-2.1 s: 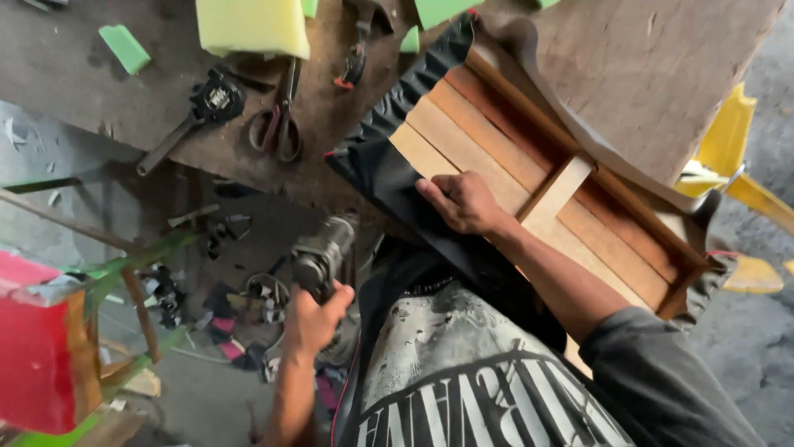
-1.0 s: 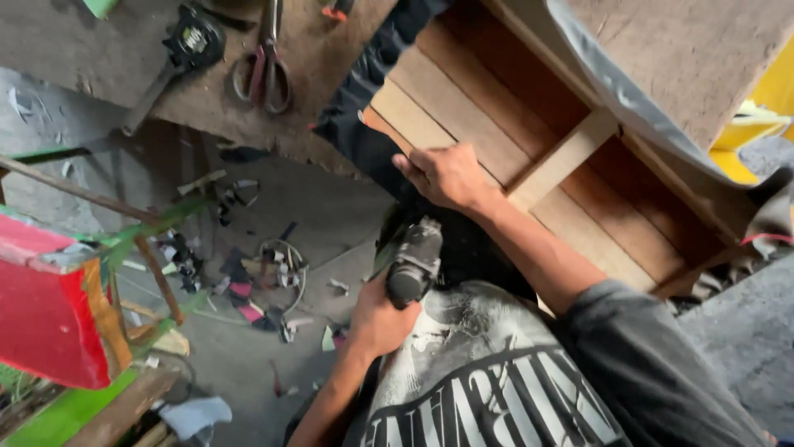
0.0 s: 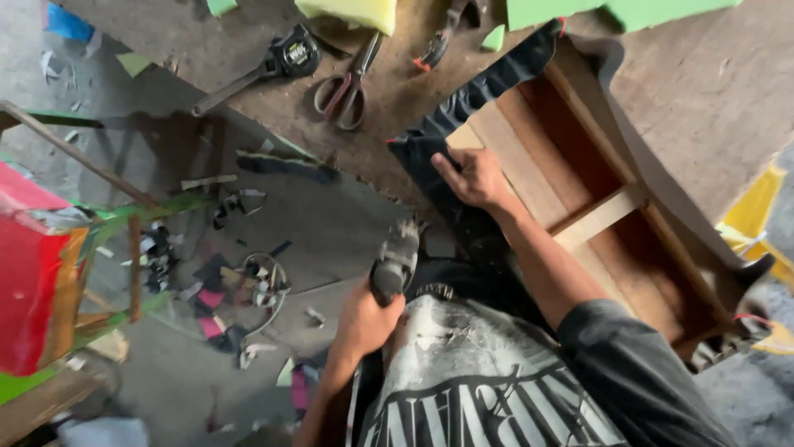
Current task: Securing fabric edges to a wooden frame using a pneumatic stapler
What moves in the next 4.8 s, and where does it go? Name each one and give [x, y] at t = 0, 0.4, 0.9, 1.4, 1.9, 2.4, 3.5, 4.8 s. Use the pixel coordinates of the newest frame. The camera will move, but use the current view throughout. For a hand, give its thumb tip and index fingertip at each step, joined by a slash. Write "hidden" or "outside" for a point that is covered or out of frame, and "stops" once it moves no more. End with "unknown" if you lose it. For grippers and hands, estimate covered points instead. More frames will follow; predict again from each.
wooden seat frame with black cover: [571, 205] [584, 201] [579, 208] [586, 213] [565, 220] [614, 194] [688, 221] [657, 233]
pneumatic stapler: [393, 264] [388, 199] [399, 222] [342, 191] [333, 132] [337, 130] [404, 175] [404, 175]
left hand: [402, 299]/[393, 286] [393, 232]/[384, 236] [391, 253]/[383, 252] [355, 217]/[341, 204] [368, 157]/[333, 131] [384, 162]/[356, 129] [695, 295]/[721, 284] [717, 295]/[699, 282]
right hand: [437, 159]/[466, 177] [436, 154]/[460, 169] [429, 162]/[450, 170] [476, 193]/[497, 189] [516, 319]/[543, 311] [679, 273]/[666, 297] [702, 309]/[692, 300] [675, 304]/[646, 336]

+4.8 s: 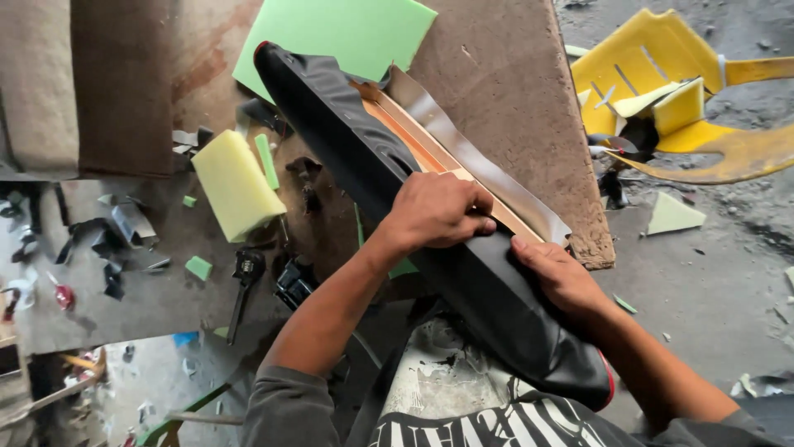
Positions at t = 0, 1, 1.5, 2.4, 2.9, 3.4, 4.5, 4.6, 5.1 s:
wooden seat frame with black cover: [428, 217] [442, 209] [438, 218] [366, 214] [368, 234] [372, 238] [371, 240] [369, 234] [374, 206]
pneumatic stapler: [295, 286] [295, 286] [295, 286] [290, 299] [281, 340] [275, 352] [310, 381] [297, 370] [306, 281]
left hand: [492, 224]/[485, 222] [500, 201]/[485, 182] [434, 269]/[413, 241] [334, 295]/[302, 295] [308, 337]/[310, 353] [306, 368]/[298, 391] [328, 406]/[327, 417] [321, 392]/[323, 390] [327, 294]/[309, 273]
right hand: [511, 242]/[519, 281] [484, 237]/[507, 273] [482, 228]/[503, 258] [420, 265]/[423, 277] [375, 291]/[391, 310] [354, 310]/[375, 322] [355, 309]/[374, 322] [361, 303]/[378, 316] [440, 253]/[451, 275]

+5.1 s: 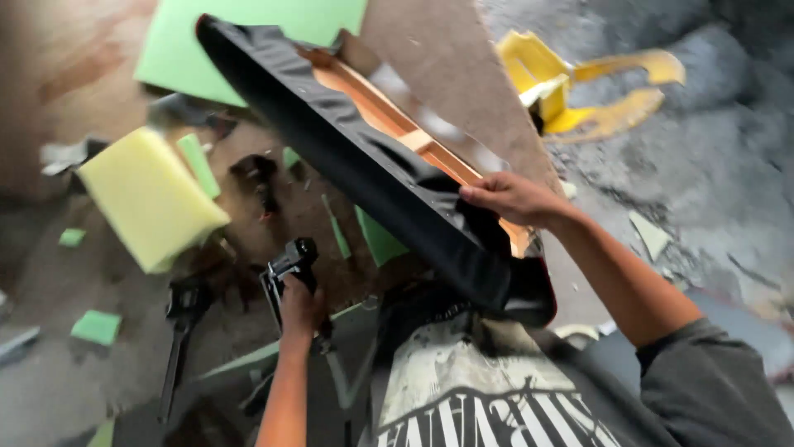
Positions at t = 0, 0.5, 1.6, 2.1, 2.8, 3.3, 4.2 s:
wooden seat frame with black cover: [385, 161] [392, 142] [515, 168] [528, 173] [531, 187] [527, 160] [484, 179]
pneumatic stapler: [293, 279] [332, 286] stops
left hand: [317, 290]/[288, 274] [437, 227]/[455, 154] [508, 211]/[486, 168] [621, 209]/[638, 199] [627, 221]/[623, 222] [643, 210]/[630, 208] [629, 235]/[601, 236]
right hand: [463, 193]/[477, 213] [481, 187]/[482, 206] [654, 236]/[663, 208] [663, 229]/[676, 219] [657, 233]/[658, 239] [661, 224]/[652, 237] [632, 250]/[628, 236]

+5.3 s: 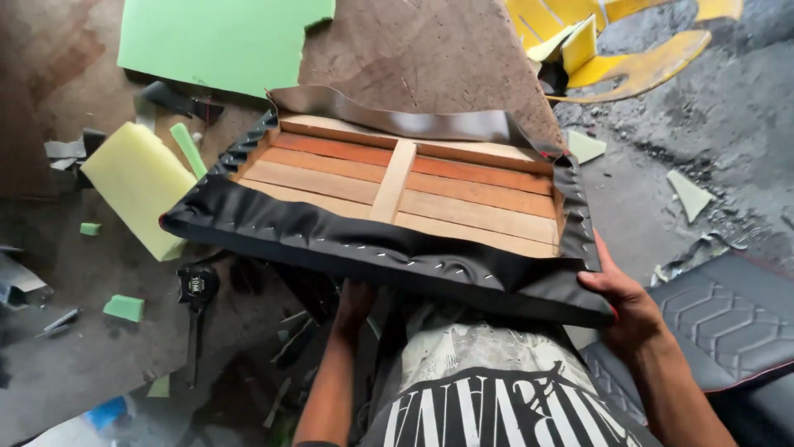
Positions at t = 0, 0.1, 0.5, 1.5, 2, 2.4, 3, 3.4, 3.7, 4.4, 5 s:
wooden seat frame with black cover: [391, 205] [393, 197] [385, 102] [389, 124] [389, 134] [385, 141] [385, 118] [367, 121] [379, 82] [410, 47] [410, 55]
pneumatic stapler: [316, 296] [316, 296] [302, 268] [451, 296] [491, 282] [479, 296] [320, 253] [333, 237] stops
left hand: [381, 276]/[379, 262] [375, 258]/[379, 249] [339, 243]/[301, 232] [473, 319]/[465, 318] [509, 312]/[498, 299] [502, 319]/[494, 313] [350, 257]/[317, 247] [386, 200]/[356, 172] [485, 145]/[482, 127] [520, 104]/[507, 115] [511, 112]/[497, 123]
right hand: [587, 278]/[584, 230] [584, 272]/[587, 214] [496, 202]/[539, 163] [485, 233]/[526, 185] [486, 236]/[523, 189] [485, 235]/[524, 194] [425, 236]/[447, 212] [433, 211]/[464, 214] [496, 148]/[520, 179] [531, 126]/[542, 162] [535, 132]/[532, 158]

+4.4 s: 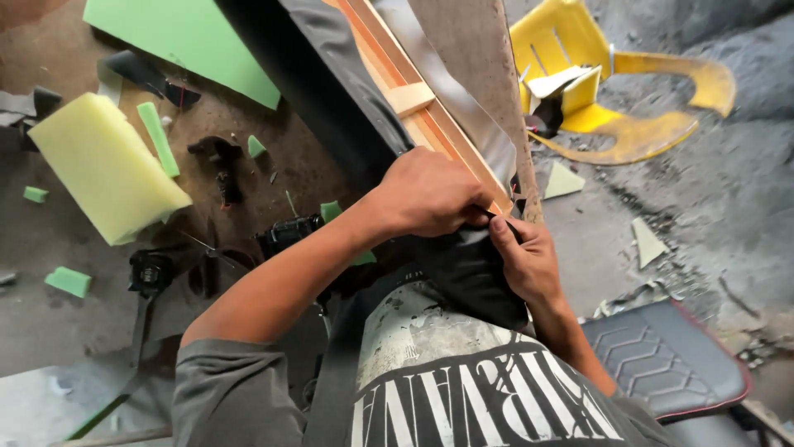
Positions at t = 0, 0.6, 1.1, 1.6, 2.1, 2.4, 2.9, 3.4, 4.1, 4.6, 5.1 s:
wooden seat frame with black cover: [391, 118] [392, 119] [402, 116] [447, 61] [445, 93] [453, 88] [418, 80] [386, 126] [378, 131] [403, 124] [396, 121]
left hand: [483, 215]/[470, 217] [476, 212]/[462, 214] [528, 155]/[522, 148] [639, 107]/[596, 99] [647, 303]/[654, 239] [569, 139]/[572, 82] [534, 155]/[536, 118] [425, 231]/[425, 226] [404, 255]/[395, 241] [409, 246]/[399, 240] [403, 248]/[387, 240]
right hand: [495, 218]/[497, 255] [500, 218]/[491, 243] [513, 186]/[517, 216] [574, 145]/[566, 131] [558, 166]/[550, 142] [571, 130]/[551, 144] [539, 148]/[533, 149] [450, 226]/[449, 231] [431, 240]/[434, 247] [439, 239]/[440, 246] [412, 258]/[424, 254]

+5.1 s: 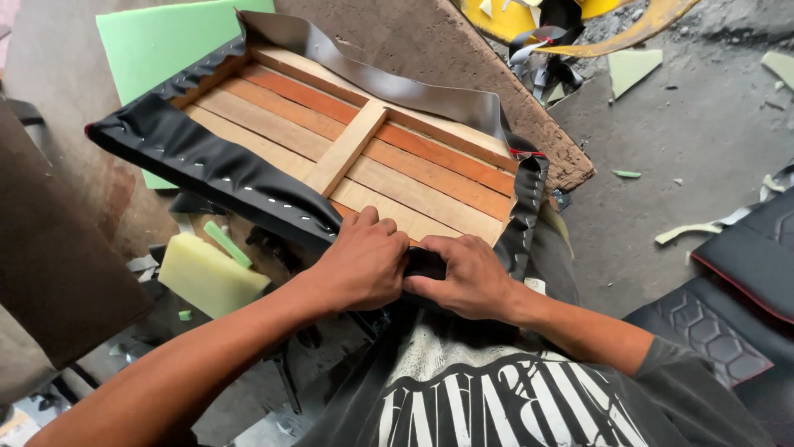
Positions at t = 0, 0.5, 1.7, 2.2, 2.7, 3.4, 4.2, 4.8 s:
wooden seat frame with black cover: [335, 161] [341, 155] [339, 161] [343, 171] [326, 179] [329, 172] [343, 153] [348, 179]
left hand: [405, 266]/[391, 263] [403, 267]/[392, 270] [428, 288]/[409, 267] [430, 278]/[406, 266] [414, 226]/[407, 223] [429, 185]/[423, 187] [442, 162]/[429, 164] [435, 203]/[370, 161]
right hand: [406, 278]/[419, 268] [407, 277]/[420, 271] [423, 264]/[436, 271] [428, 262]/[445, 270] [425, 243]/[455, 260] [459, 189]/[490, 224] [474, 143]/[485, 183] [458, 141]/[438, 151]

